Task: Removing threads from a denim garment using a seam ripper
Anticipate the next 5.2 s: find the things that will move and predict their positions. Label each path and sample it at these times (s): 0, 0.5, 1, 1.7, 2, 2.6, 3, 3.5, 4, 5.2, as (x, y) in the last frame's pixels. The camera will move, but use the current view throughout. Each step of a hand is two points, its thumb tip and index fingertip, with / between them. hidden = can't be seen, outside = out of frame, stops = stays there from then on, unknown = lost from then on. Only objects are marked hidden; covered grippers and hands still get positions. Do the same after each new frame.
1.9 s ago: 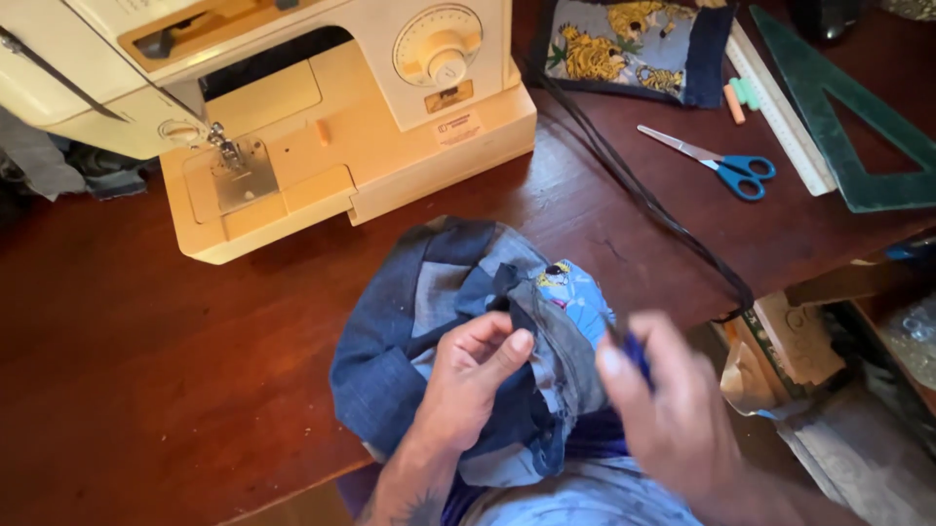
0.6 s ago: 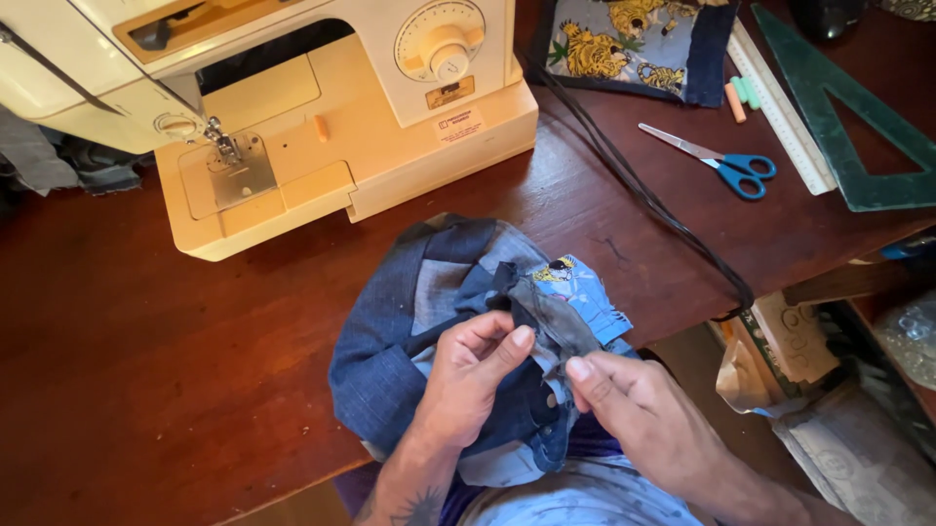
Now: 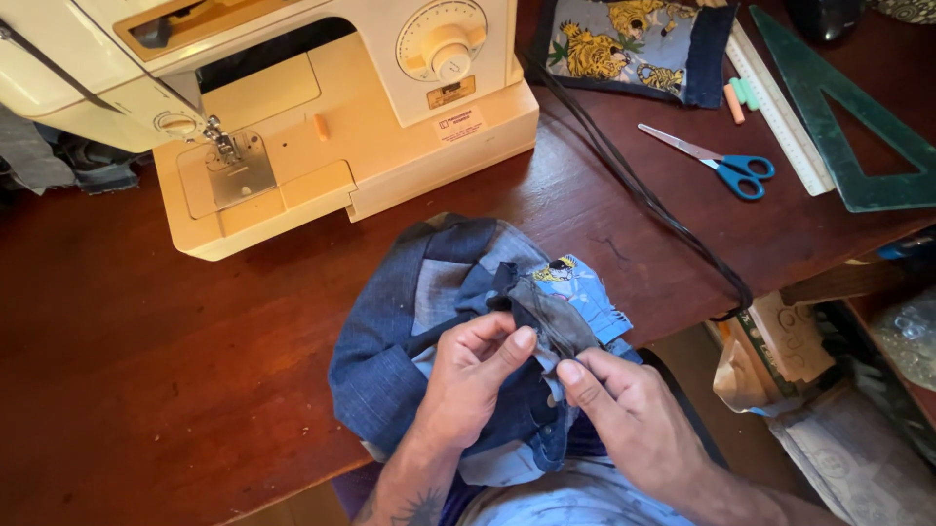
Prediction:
blue-handled thread snips: (567, 355) (567, 359) (565, 358) (562, 354) (560, 352) (597, 329) (623, 306) (628, 337) (571, 337) (590, 256)
left hand: (533, 335)/(530, 350) (530, 334)/(526, 353) (525, 331)/(514, 346) (526, 328)/(515, 339) (526, 327)/(516, 339) (530, 331)/(527, 344) (555, 350)/(550, 361) (542, 343)/(532, 356) (528, 327)/(521, 354) (545, 317)/(528, 304)
right hand: (566, 368)/(578, 408) (571, 366)/(578, 415) (577, 362)/(574, 409) (573, 362)/(579, 412) (570, 361)/(578, 411) (560, 348)/(576, 320) (585, 326)/(588, 323) (605, 341)/(607, 341) (582, 341)/(594, 391) (549, 274)/(550, 284)

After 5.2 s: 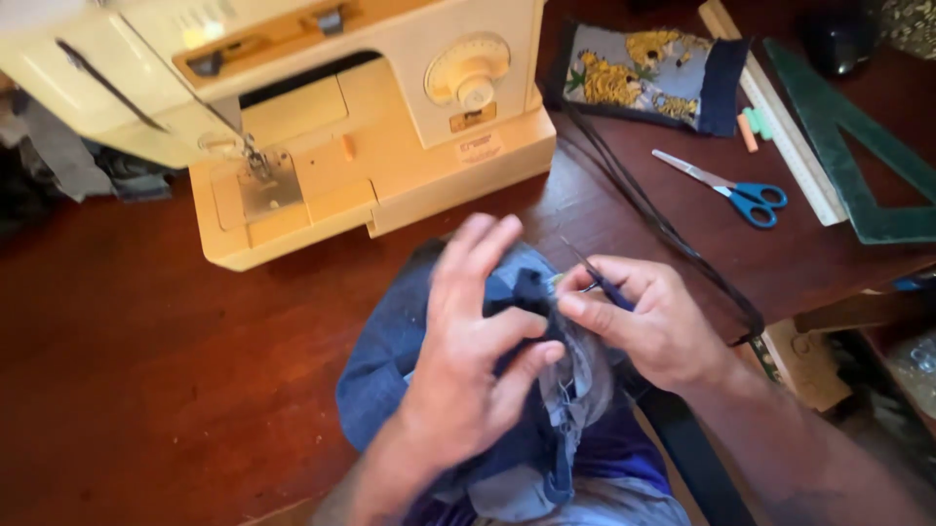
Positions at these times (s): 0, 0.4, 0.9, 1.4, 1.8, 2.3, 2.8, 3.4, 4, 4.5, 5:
patchwork denim garment: (475, 373) (471, 361) (465, 349) (457, 319) (456, 321) (445, 324) (435, 332) (440, 335) (442, 335) (445, 338) (455, 332)
blue-handled thread snips: (605, 285) (580, 310) (551, 317) (514, 311) (505, 308) (504, 310) (499, 313) (503, 316) (502, 313) (504, 313) (587, 304)
left hand: (562, 345)/(545, 331) (515, 318)/(501, 331) (484, 336)/(469, 349) (469, 324)/(457, 343) (479, 323)/(463, 342) (482, 321)/(471, 340) (473, 323)/(462, 342) (478, 327)/(461, 344) (482, 324)/(471, 343) (483, 328)/(475, 343) (469, 305)/(464, 326)
right hand: (565, 301)/(565, 310) (544, 320)/(554, 316) (517, 336)/(523, 329) (534, 335)/(520, 290) (553, 336)/(512, 299) (531, 333)/(511, 304) (535, 339)/(509, 304) (542, 332)/(515, 302) (535, 330)/(514, 300) (524, 340)/(517, 302) (572, 319)/(571, 301)

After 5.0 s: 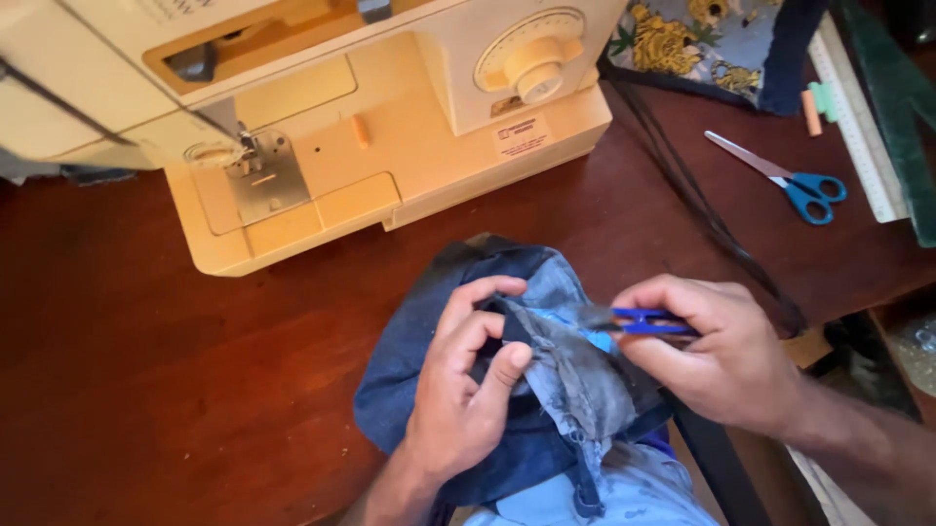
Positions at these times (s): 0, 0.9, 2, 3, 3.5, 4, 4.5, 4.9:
patchwork denim garment: (505, 368) (508, 378) (507, 382) (504, 378) (506, 365) (519, 382) (514, 372) (508, 375)
blue-handled thread snips: (638, 321) (635, 330) (647, 339) (652, 377) outside (638, 521) (636, 510) (674, 398)
left hand: (523, 343)/(510, 356) (575, 373)/(543, 383) (567, 384)/(550, 386) (555, 397)/(575, 368) (514, 386)/(533, 374) (513, 394)/(532, 356) (498, 421)/(523, 358) (484, 368)/(529, 390)
right hand: (620, 336)/(619, 316) (594, 347)/(600, 345) (603, 345)/(614, 355) (603, 370)/(634, 365) (598, 507)/(577, 463) outside (552, 454)/(597, 469) (572, 392)/(643, 416)

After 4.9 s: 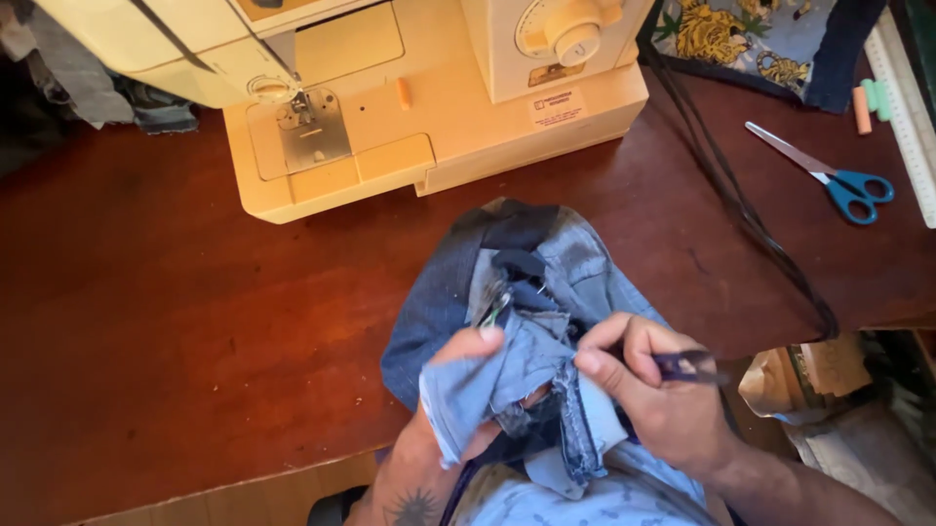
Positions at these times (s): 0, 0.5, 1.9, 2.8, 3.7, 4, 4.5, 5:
patchwork denim garment: (521, 336) (526, 331) (531, 336) (523, 335) (541, 328) (521, 331) (530, 336) (549, 338)
blue-handled thread snips: (684, 367) (694, 343) (609, 380) (702, 319) (710, 434) (722, 406) (837, 340) (903, 293)
left hand: (498, 330)/(540, 357) (451, 303)/(546, 319) (525, 309)/(517, 315) (541, 342)/(557, 313) (549, 376)/(489, 367) (527, 414)/(496, 356) (639, 358)/(531, 287) (570, 319)/(551, 326)
right hand: (582, 355)/(652, 383) (584, 352)/(655, 365) (532, 351)/(612, 366) (591, 336)/(654, 349) (603, 365)/(662, 392) (634, 348)/(684, 379) (706, 304)/(771, 336) (775, 270)/(817, 315)

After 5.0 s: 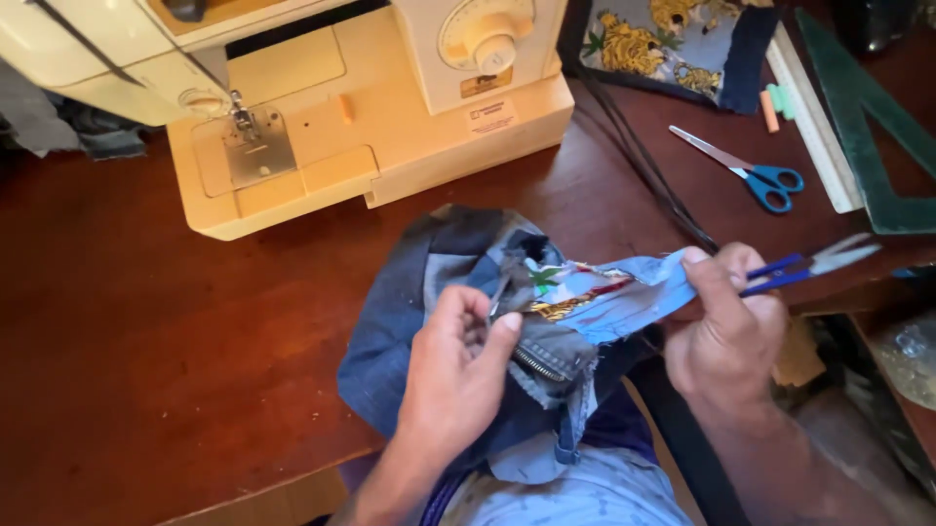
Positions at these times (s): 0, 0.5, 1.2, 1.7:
blue-handled thread snips: (801, 267) (732, 269) (699, 324) (556, 477)
left hand: (513, 316)/(495, 325) (483, 312)/(490, 279) (512, 345)/(470, 334) (498, 350)/(494, 332)
right hand: (694, 256)/(733, 294) (660, 270)/(700, 271) (570, 358)/(633, 364) (510, 445)/(532, 450)

